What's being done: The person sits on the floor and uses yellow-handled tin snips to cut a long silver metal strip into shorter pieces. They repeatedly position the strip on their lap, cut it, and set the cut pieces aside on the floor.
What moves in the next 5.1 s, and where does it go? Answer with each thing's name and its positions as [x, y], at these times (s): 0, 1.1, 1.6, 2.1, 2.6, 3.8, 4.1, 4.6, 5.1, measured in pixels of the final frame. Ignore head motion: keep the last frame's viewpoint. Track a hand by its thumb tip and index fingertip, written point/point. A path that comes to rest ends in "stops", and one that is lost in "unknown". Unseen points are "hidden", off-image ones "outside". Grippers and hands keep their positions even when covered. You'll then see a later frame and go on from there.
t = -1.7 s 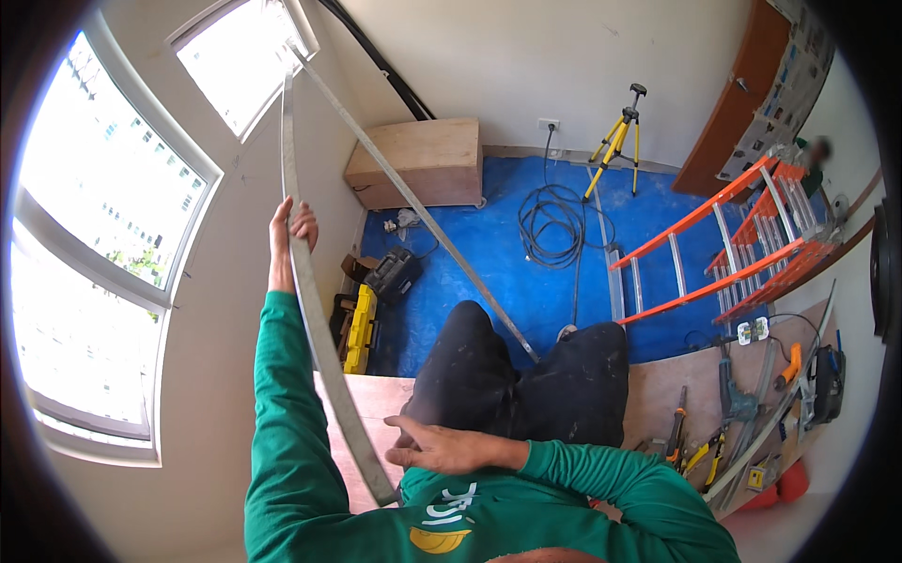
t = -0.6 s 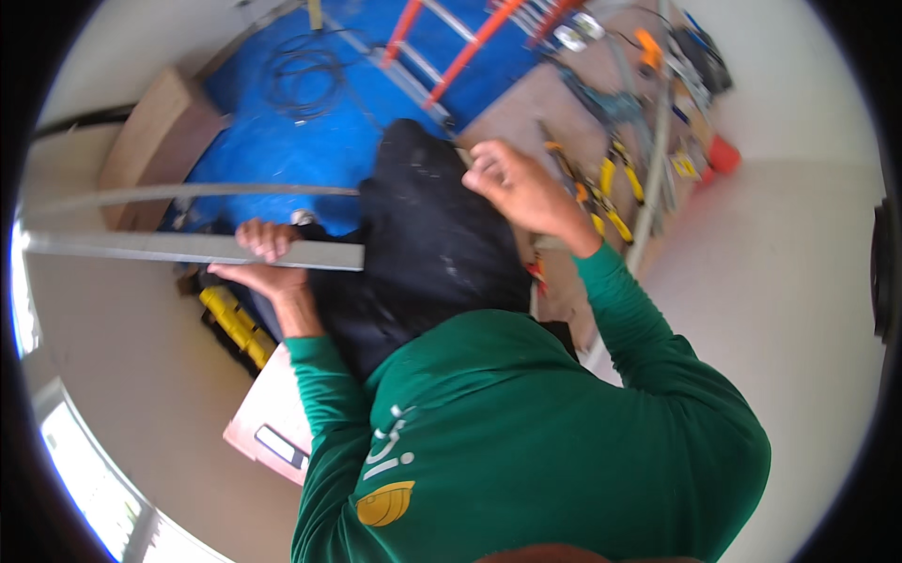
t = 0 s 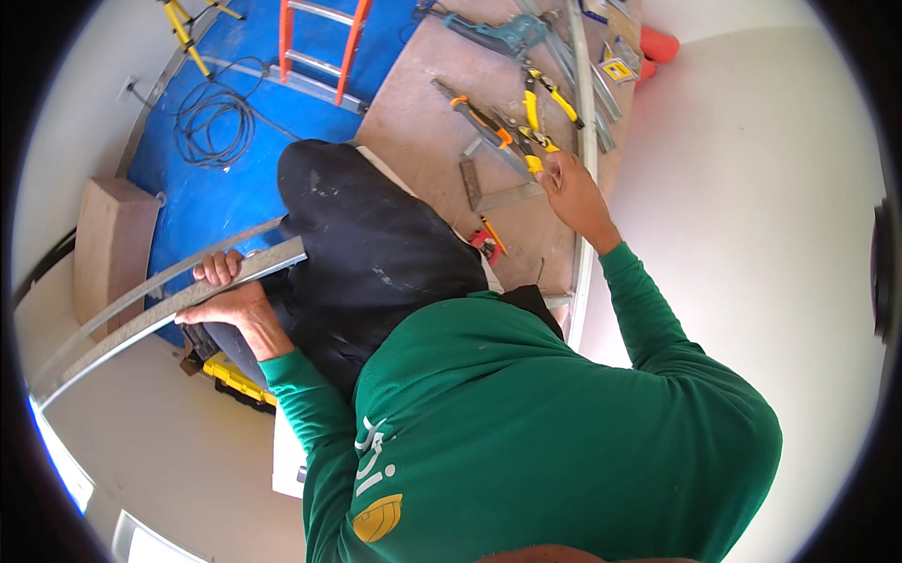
long silver metal strip: [162, 312] [152, 317] [176, 337] [187, 326] hidden [218, 305] [214, 308] [212, 315] [220, 311]
yellow-handled tin snips: [524, 144] [521, 169] [387, 271] [375, 278] [356, 278] [347, 272] [341, 277] [334, 292] [334, 290]
left hand: [175, 326]/[201, 278] [174, 328]/[202, 274] [160, 366]/[181, 316] [165, 358]/[189, 306] unknown
right hand: [537, 177]/[550, 159] [551, 192]/[535, 154] [461, 251]/[429, 242] [456, 254]/[424, 243] [441, 253]/[407, 241] [413, 253]/[406, 241] [404, 273]/[402, 251] [391, 295]/[395, 263] [395, 289]/[390, 265]

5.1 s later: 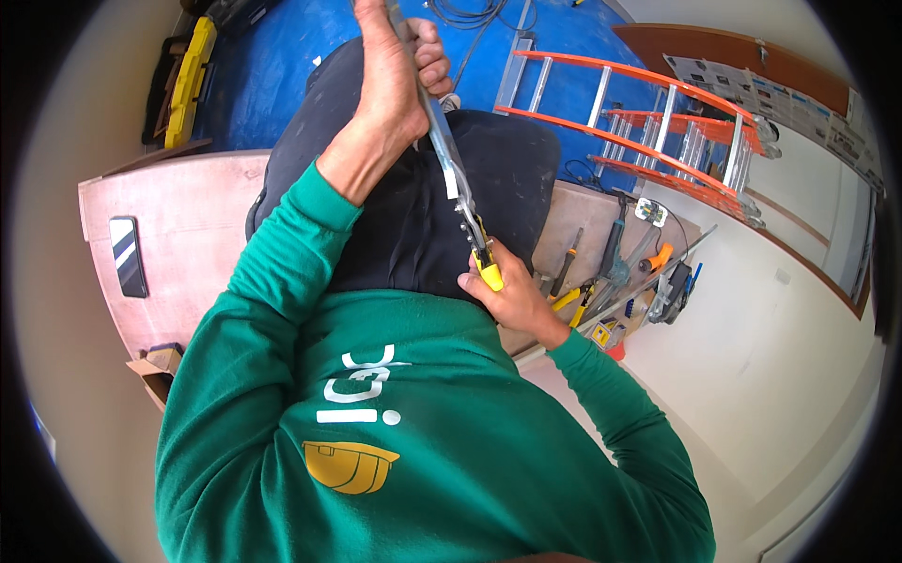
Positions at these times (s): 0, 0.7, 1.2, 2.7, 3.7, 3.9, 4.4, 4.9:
long silver metal strip: [421, 87] [375, 101] [382, 98] [388, 111] [431, 88] [443, 96] [438, 93] [405, 78]
yellow-handled tin snips: [476, 239] [466, 264] [459, 259] [457, 261] [485, 229] [497, 243] [488, 222] [522, 269]
left hand: outside/[428, 40] outside/[362, 25] outside/[364, 17] outside/[365, 15] outside/[420, 16] outside/[430, 14] outside/[429, 30] outside/[401, 14]
right hand: [464, 282]/[477, 266] [474, 327]/[468, 290] [464, 325]/[449, 277] [463, 312]/[455, 287] [468, 269]/[471, 247] [482, 283]/[484, 258] [478, 259]/[488, 250] [532, 312]/[534, 272]

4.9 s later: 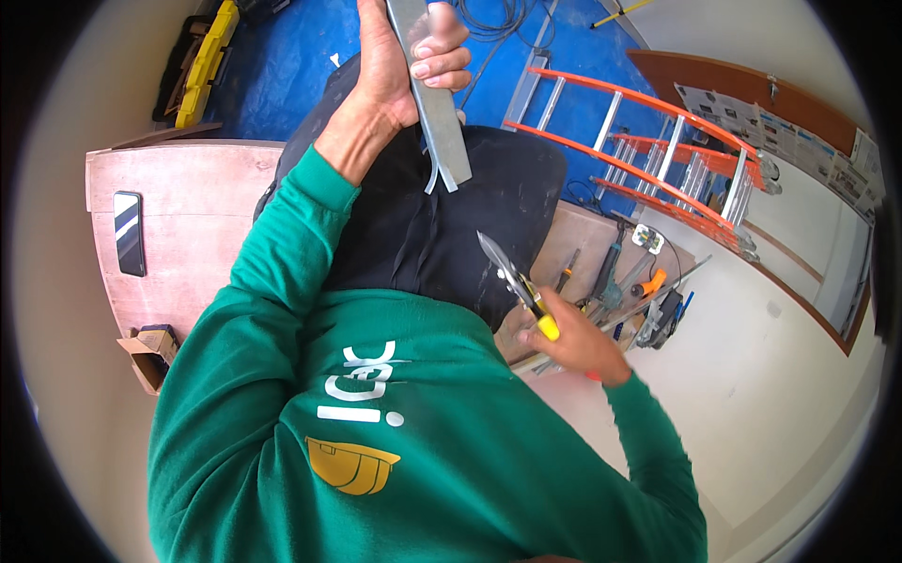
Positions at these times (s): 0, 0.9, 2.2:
long silver metal strip: [430, 91] [384, 41] [351, 70]
yellow-handled tin snips: [520, 286] [554, 215] [527, 207]
left hand: outside/[435, 27] outside outside
right hand: [526, 328]/[531, 290] [606, 211]/[666, 191] [574, 192]/[629, 166]

